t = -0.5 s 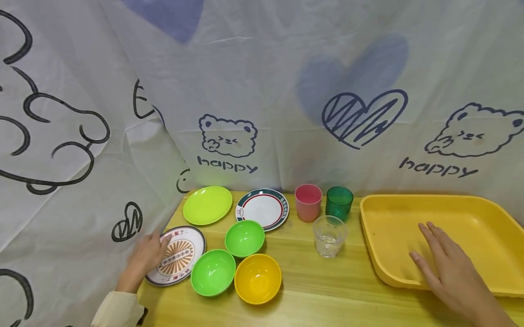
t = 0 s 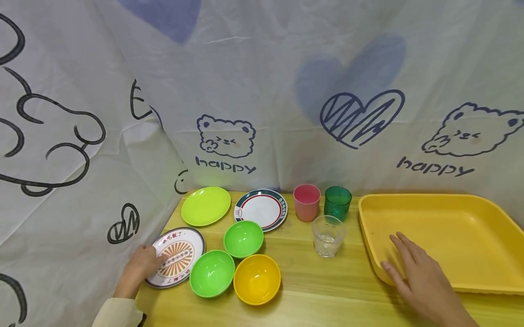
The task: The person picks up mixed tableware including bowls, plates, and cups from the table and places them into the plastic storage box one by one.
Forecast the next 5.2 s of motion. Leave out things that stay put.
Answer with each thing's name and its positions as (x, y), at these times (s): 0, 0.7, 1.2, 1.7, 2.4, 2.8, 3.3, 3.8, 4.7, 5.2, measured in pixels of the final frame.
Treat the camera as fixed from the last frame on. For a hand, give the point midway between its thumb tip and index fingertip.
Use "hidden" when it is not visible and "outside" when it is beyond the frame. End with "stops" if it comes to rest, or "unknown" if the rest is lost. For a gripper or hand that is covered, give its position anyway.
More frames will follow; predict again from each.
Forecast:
white plate with orange sunburst pattern: (173, 258) (173, 258) hidden hidden (187, 221) (200, 212) (222, 206) (243, 202) (284, 212) (302, 219)
right hand: (377, 244) (366, 258) (369, 261) (368, 262) (367, 263) (367, 262) (368, 262) (370, 265) (367, 260) (368, 236)

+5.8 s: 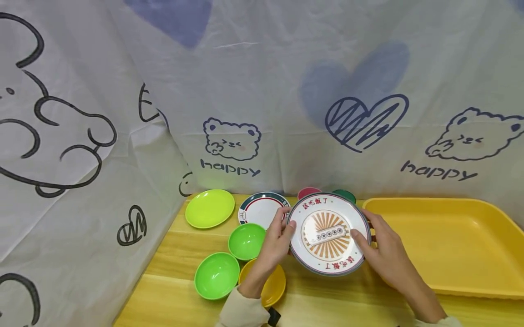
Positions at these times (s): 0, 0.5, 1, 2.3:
white plate with orange sunburst pattern: (329, 233) (333, 237) (344, 239) (455, 235)
left hand: (292, 213) (297, 216) (299, 224) (207, 202)
right hand: (349, 217) (355, 217) (367, 216) (483, 216)

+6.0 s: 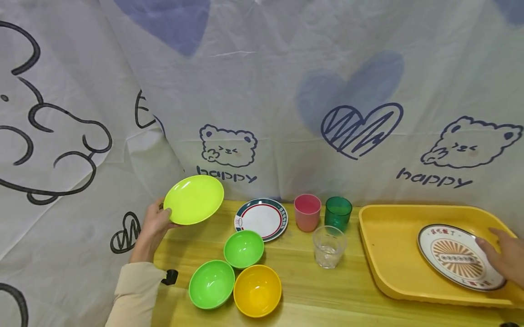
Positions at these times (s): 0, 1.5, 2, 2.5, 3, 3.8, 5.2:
lime green plate: (193, 200) (246, 198) (259, 201) (282, 210) (299, 219) (314, 227) (389, 223)
left hand: (173, 200) (218, 196) (232, 197) (252, 201) (268, 206) (281, 211) (254, 200)
right hand: (476, 225) (418, 200) (399, 199) (369, 204) (346, 209) (335, 216) (415, 213)

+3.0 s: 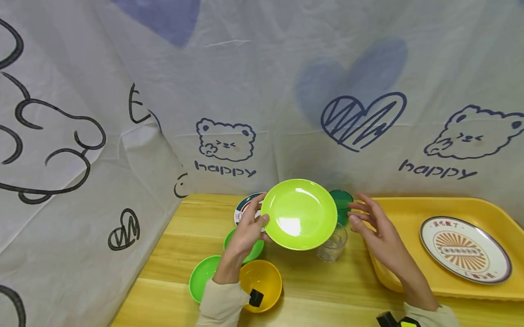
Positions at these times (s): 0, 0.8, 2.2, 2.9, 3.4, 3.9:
lime green plate: (299, 214) (314, 223) (391, 218) (447, 222) (478, 229) (487, 238)
white plate with teal and red rim: (249, 210) (249, 210) (249, 210) (249, 210) (262, 216) (263, 215)
left hand: (267, 202) (281, 206) (252, 196) (245, 194) (243, 206) (241, 207)
right hand: (347, 203) (336, 211) (418, 207) (474, 204) (497, 197) (506, 207)

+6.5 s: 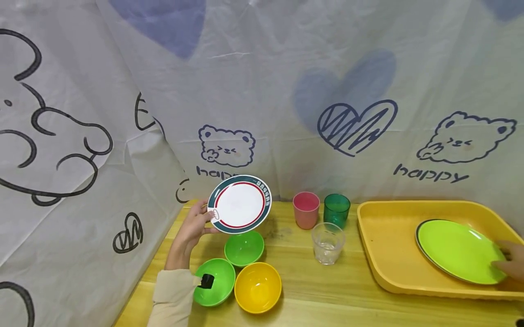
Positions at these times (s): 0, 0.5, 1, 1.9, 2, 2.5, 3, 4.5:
white plate with teal and red rim: (239, 204) (242, 203) (241, 204) (247, 202) (247, 202) (257, 204) (273, 210) (311, 231)
left hand: (215, 203) (218, 201) (215, 201) (220, 201) (221, 201) (229, 202) (244, 206) (277, 217)

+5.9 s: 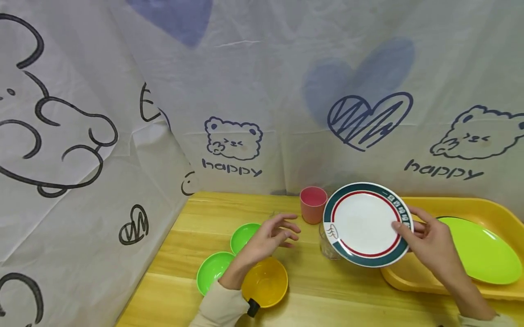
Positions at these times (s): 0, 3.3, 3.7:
green bowl: (246, 239) (244, 232) (241, 223)
left hand: (292, 221) (234, 222) (230, 211)

